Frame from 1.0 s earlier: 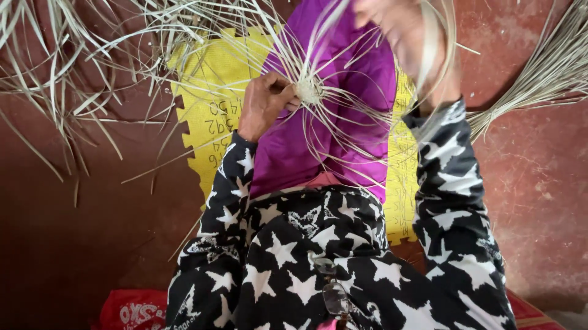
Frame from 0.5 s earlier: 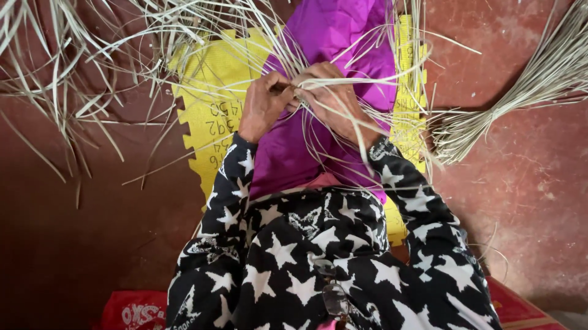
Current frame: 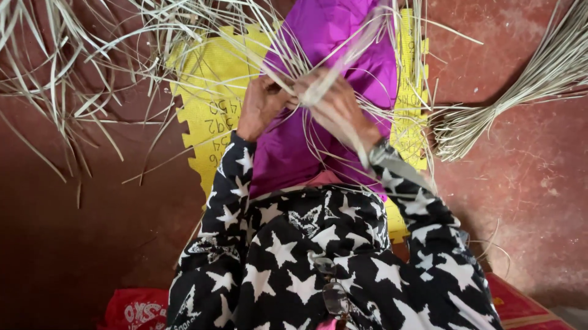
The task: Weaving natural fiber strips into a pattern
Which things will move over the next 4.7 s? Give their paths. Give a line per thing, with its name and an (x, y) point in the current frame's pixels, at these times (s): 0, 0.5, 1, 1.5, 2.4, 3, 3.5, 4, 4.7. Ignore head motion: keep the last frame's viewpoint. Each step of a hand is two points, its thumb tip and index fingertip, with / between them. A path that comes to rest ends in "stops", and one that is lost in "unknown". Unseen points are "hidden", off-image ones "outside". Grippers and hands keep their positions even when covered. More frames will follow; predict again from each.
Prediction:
woven fiber piece with long loose strands: (299, 92) (295, 93) (297, 93) (302, 92) (304, 96) (308, 98) (311, 96) (314, 97) (309, 94)
left hand: (296, 89)/(300, 86) (293, 93)/(291, 88) (293, 87)/(295, 88) (299, 88)/(300, 86) (299, 97)/(298, 90) (298, 96)/(299, 91) (299, 84)/(303, 80) (310, 93)/(298, 93) (276, 39)/(270, 45)
right hand: (305, 86)/(299, 89) (295, 81)/(291, 78) (305, 103)/(300, 96) (307, 81)/(302, 67) (285, 119)/(278, 118) (314, 77)/(319, 67) (323, 113)/(317, 110) (292, 147)/(301, 138) (294, 127)/(302, 112)

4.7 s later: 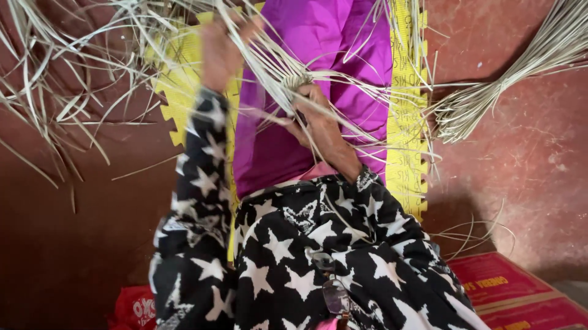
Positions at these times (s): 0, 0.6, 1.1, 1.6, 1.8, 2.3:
single pale fiber strip: hidden hidden (517, 29) (369, 27) (375, 24) (363, 27)
left hand: (257, 21)/(251, 29) (292, 91)/(271, 79) (298, 83)/(276, 91) (297, 89)/(270, 84) (259, 82)/(246, 83) (305, 87)/(314, 83)
right hand: (282, 119)/(291, 102) (295, 102)/(293, 110) (452, 40)/(487, 27) (350, 53)/(351, 40) (356, 46)/(360, 39) (349, 59)/(353, 51)

